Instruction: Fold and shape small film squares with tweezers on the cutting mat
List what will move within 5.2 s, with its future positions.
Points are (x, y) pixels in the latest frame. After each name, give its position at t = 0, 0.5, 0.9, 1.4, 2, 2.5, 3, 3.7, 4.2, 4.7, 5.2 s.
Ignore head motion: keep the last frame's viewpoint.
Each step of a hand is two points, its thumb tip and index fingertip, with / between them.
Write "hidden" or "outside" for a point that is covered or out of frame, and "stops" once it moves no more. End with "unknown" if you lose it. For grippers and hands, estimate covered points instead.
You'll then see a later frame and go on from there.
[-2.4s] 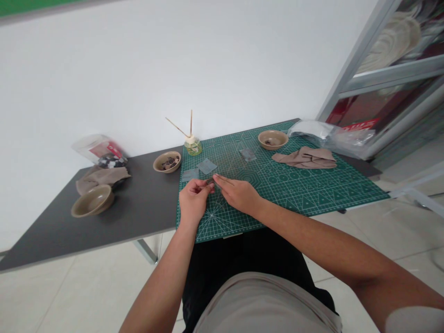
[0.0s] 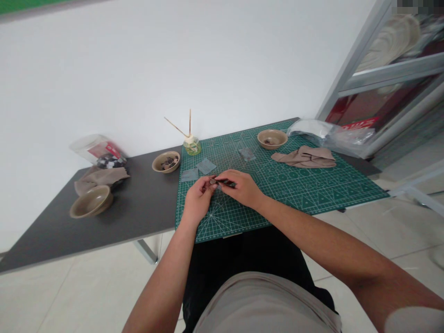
small translucent gray film square: (218, 187) (222, 189) (223, 191) (224, 191) (224, 192) stops
left hand: (215, 185)/(217, 178) (215, 187)/(216, 184) stops
right hand: (220, 185)/(214, 182) (219, 185)/(216, 182) (219, 186)/(216, 183) (219, 185)/(216, 185) (218, 187)/(218, 185) (218, 188)/(220, 187) stops

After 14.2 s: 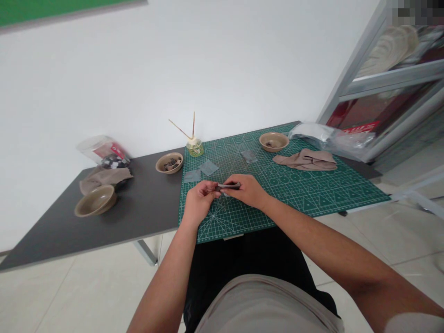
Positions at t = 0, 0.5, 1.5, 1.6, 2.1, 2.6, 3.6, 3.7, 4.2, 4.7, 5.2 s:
dark metal tweezers: (230, 186) (232, 185) (230, 184) (234, 178) (232, 183) (232, 187) (235, 191) (232, 188) stops
left hand: (219, 194)/(216, 188) (219, 192)/(217, 185) (222, 191)/(219, 190) (219, 188)/(218, 185) (224, 194)/(226, 190) stops
right hand: (223, 191)/(224, 190) (223, 189)/(224, 188) (220, 190)/(216, 187) (225, 184)/(222, 177) (224, 190)/(222, 186) (224, 194)/(220, 190) (226, 196)/(227, 197) (224, 194)/(225, 195) stops

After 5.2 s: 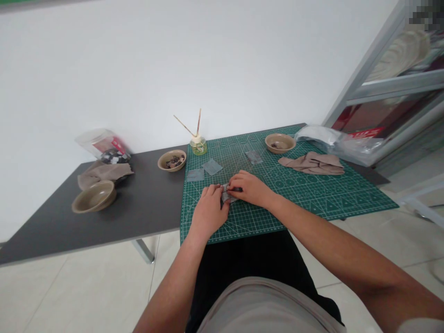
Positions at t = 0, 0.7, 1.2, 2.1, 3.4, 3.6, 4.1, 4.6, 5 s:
dark metal tweezers: (236, 189) (239, 190) (236, 187) (236, 188) (236, 191) (231, 189) (228, 189) (236, 179) (238, 181)
small translucent gray film square: (226, 194) (227, 192) (227, 192) (226, 193) (226, 193) (226, 195) (230, 193) (231, 180) (231, 180)
left hand: (227, 199)/(227, 190) (227, 199)/(226, 190) (227, 199)/(227, 190) (227, 199)/(227, 190) (227, 199)/(227, 191) (227, 199)/(227, 190) (220, 193)/(220, 190) (214, 190)/(213, 185) (214, 192)/(211, 183)
right hand: (229, 192)/(230, 193) (232, 197)/(235, 197) (230, 191)/(232, 192) (230, 191)/(232, 191) (230, 194)/(232, 194) (228, 192)/(227, 192) (229, 202)/(226, 188) (237, 182)/(237, 180) (239, 181)/(238, 180)

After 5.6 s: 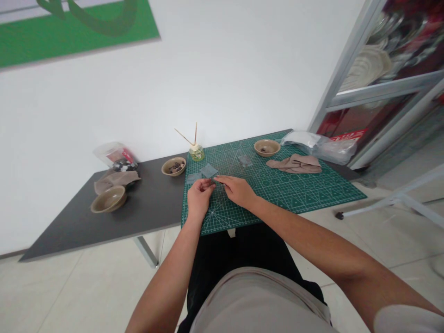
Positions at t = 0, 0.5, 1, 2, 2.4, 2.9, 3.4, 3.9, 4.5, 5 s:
left hand: (214, 186)/(211, 181) (213, 186)/(213, 184) (213, 187)/(213, 189) (212, 189)/(213, 194) (213, 189)/(213, 193) (214, 188)/(212, 191) (216, 188)/(211, 190) (214, 186)/(211, 182) (215, 188)/(213, 192) (217, 188)/(213, 191)
right hand: (226, 186)/(212, 179) (219, 191)/(209, 182) (220, 192)/(211, 182) (220, 194)/(209, 187) (221, 193)/(209, 187) (221, 194)/(210, 184) (221, 192)/(212, 182) (224, 183)/(218, 176) (220, 193)/(210, 186) (220, 192)/(211, 185)

